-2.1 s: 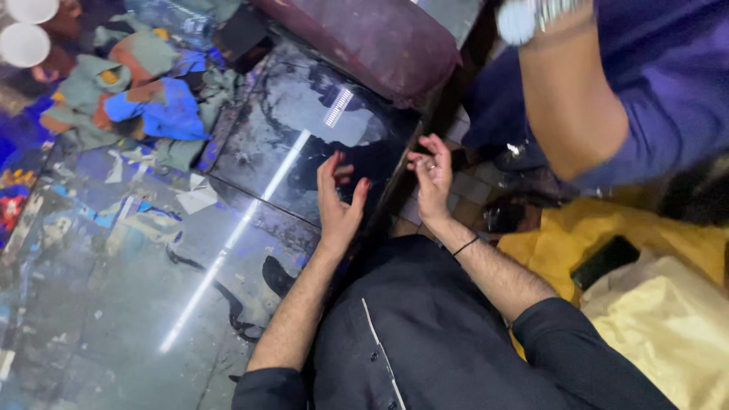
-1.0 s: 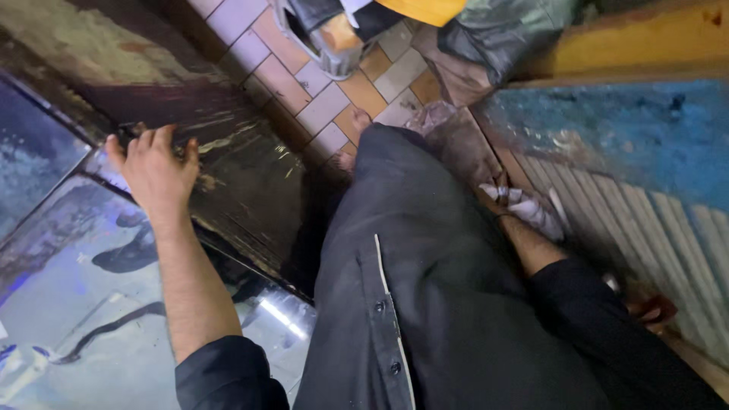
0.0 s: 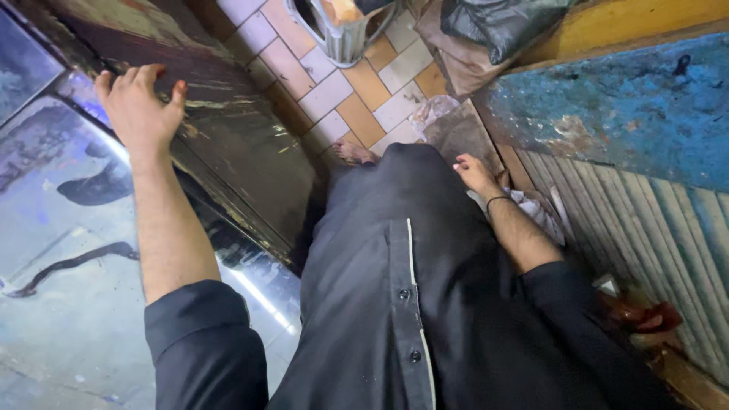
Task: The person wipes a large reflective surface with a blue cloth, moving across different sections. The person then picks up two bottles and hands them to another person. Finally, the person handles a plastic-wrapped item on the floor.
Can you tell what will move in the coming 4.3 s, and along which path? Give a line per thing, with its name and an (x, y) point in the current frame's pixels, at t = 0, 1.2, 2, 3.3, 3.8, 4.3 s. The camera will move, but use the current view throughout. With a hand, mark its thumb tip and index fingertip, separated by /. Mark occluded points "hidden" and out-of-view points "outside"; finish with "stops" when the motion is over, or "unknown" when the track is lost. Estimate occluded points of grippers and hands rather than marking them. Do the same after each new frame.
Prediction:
left hand: (175, 96)/(159, 82) (178, 122)/(187, 100) (218, 105)/(199, 100) (211, 93)/(196, 86) (302, 62)/(296, 58) (324, 94)/(320, 98)
right hand: (447, 161)/(451, 152) (455, 206)/(448, 199) (430, 184)/(429, 170) (333, 41)/(334, 23) (316, 20)/(311, 10) outside

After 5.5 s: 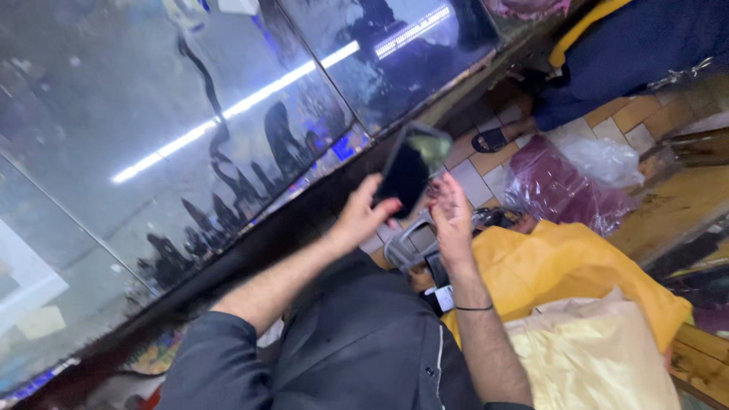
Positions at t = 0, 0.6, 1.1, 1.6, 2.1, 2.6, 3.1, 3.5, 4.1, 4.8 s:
black smartphone: (411, 171) outside outside hidden hidden hidden hidden hidden hidden hidden
yellow leather jacket: (558, 268) (558, 268) (558, 268) (558, 268) (558, 268) (538, 259) (539, 257) (540, 274) (536, 270) (535, 262)
black leather garment with white tag: (439, 282) (439, 282) (439, 282) (439, 282) (439, 282) (454, 273) (477, 276) (464, 287) (448, 313) (448, 311)
tan jacket in clear plastic bag: (421, 277) (421, 277) (421, 277) (421, 277) (421, 277) (421, 277) (421, 277) (421, 277) (454, 263) (465, 255)
left hand: (398, 202)/(393, 174) outside outside (377, 115)/(375, 79) (415, 280)/(415, 272) (429, 277)/(426, 265) (467, 282)/(469, 273) (464, 306)/(466, 296) (453, 279)/(440, 259) (452, 274)/(444, 273)
right hand: (436, 200)/(447, 179) (427, 291)/(439, 279) (418, 295)/(427, 290) (433, 299)/(439, 290) (487, 252)/(490, 239) (480, 242)/(482, 225) (497, 252)/(494, 242) (483, 272)/(482, 269) (469, 264)/(469, 261) (469, 275)/(472, 270)

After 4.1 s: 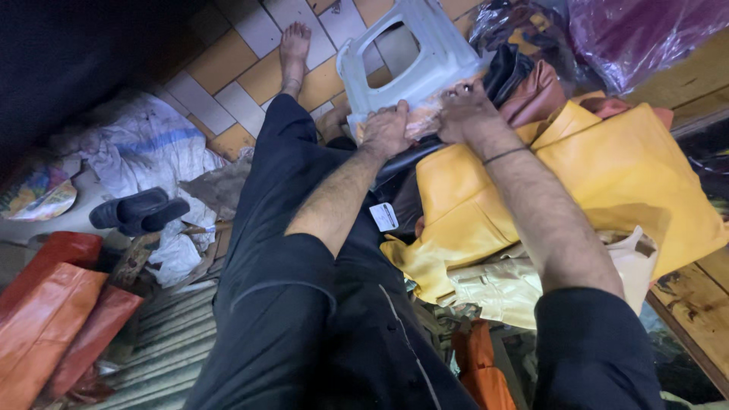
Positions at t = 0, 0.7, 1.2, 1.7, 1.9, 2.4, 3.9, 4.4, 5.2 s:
beige leather garment: (530, 285) (530, 285) (530, 285) (530, 285) (530, 285) (530, 285) (530, 285) (530, 285) (538, 302)
yellow leather jacket: (558, 188) (564, 178) (554, 185) (577, 183) (582, 179) (591, 188) (609, 203) (559, 210) (499, 205)
black leather garment with white tag: (404, 177) (404, 173) (399, 172) (400, 169) (405, 179) (404, 181) (442, 209) (400, 161) (419, 204)
tan jacket in clear plastic bag: (424, 116) (445, 104) (446, 103) (448, 100) (459, 101) (456, 100) (480, 120) (425, 91) (436, 79)
left hand: (416, 145)/(403, 108) (417, 137)/(405, 132) (412, 137)/(406, 130) (420, 135)/(403, 128) (422, 138)/(408, 137) (408, 139)/(392, 136) (423, 188)/(431, 178) (399, 120)/(402, 97) (433, 124)/(418, 120)
right hand: (447, 127)/(447, 118) (442, 146)/(448, 135) (439, 138)/(443, 125) (436, 137)/(442, 124) (445, 147)/(454, 144) (449, 158)/(460, 164) (458, 198)/(471, 196) (427, 133)/(427, 131) (501, 282)/(517, 299)

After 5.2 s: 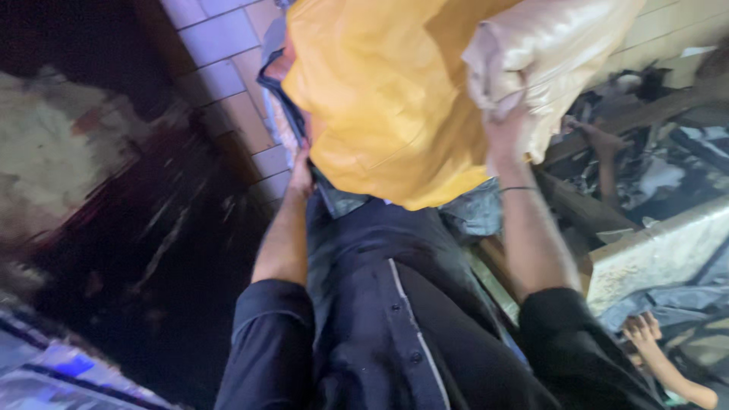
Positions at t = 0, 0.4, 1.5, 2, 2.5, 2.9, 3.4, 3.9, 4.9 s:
beige leather garment: (547, 57) (460, 110) (437, 140) (465, 111) (453, 111) (447, 111) (444, 105) (443, 100) (479, 85)
yellow leather jacket: (387, 97) (387, 97) (517, 171) (454, 208) (441, 209) (441, 208) (445, 206) (444, 203) (477, 188)
black leather garment with white tag: (330, 194) (330, 194) hidden (347, 200) (350, 200) (346, 199) (342, 194) (341, 193) (362, 186)
tan jacket in clear plastic bag: (282, 120) (283, 124) hidden (300, 166) (304, 172) (304, 166) (307, 159) (307, 165) (339, 228)
left hand: (304, 140)/(315, 135) (298, 137)/(318, 133) (326, 177)/(343, 169) (368, 172)/(389, 163) (370, 191)/(399, 173) (362, 188)/(374, 182) (357, 153)/(362, 145) (370, 148)/(373, 141) (414, 212)/(414, 207)
right hand: (481, 109)/(510, 97) (378, 176)/(373, 141) (506, 156)/(487, 147) (494, 160)/(477, 158) (438, 162)/(423, 151) (433, 146)/(419, 134) (438, 141)/(425, 129) (432, 141)/(419, 129) (466, 142)/(452, 131)

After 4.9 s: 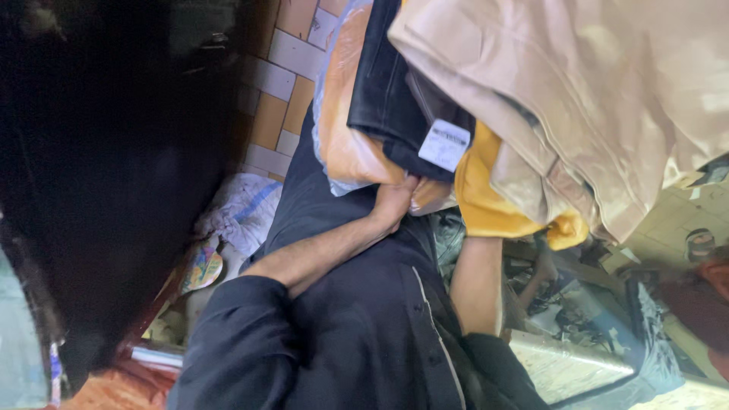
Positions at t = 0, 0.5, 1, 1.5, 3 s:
beige leather garment: (581, 102) (548, 97) (546, 104) (529, 94) (529, 94)
yellow leather jacket: (490, 199) (454, 193) (463, 196) (438, 192) (438, 192)
black leather garment with white tag: (399, 108) (367, 106) (370, 111) (359, 111) (359, 111)
tan jacket in clear plastic bag: (347, 125) (294, 183) (209, 201) (150, 201) outside
left hand: (416, 179)/(416, 176) (298, 223)/(305, 215) (221, 256)/(231, 237) (206, 264)/(212, 232) outside
right hand: (511, 154)/(503, 137) (460, 128)/(449, 113) (463, 142)/(452, 129) (433, 198)/(420, 190) (127, 176)/(112, 150)

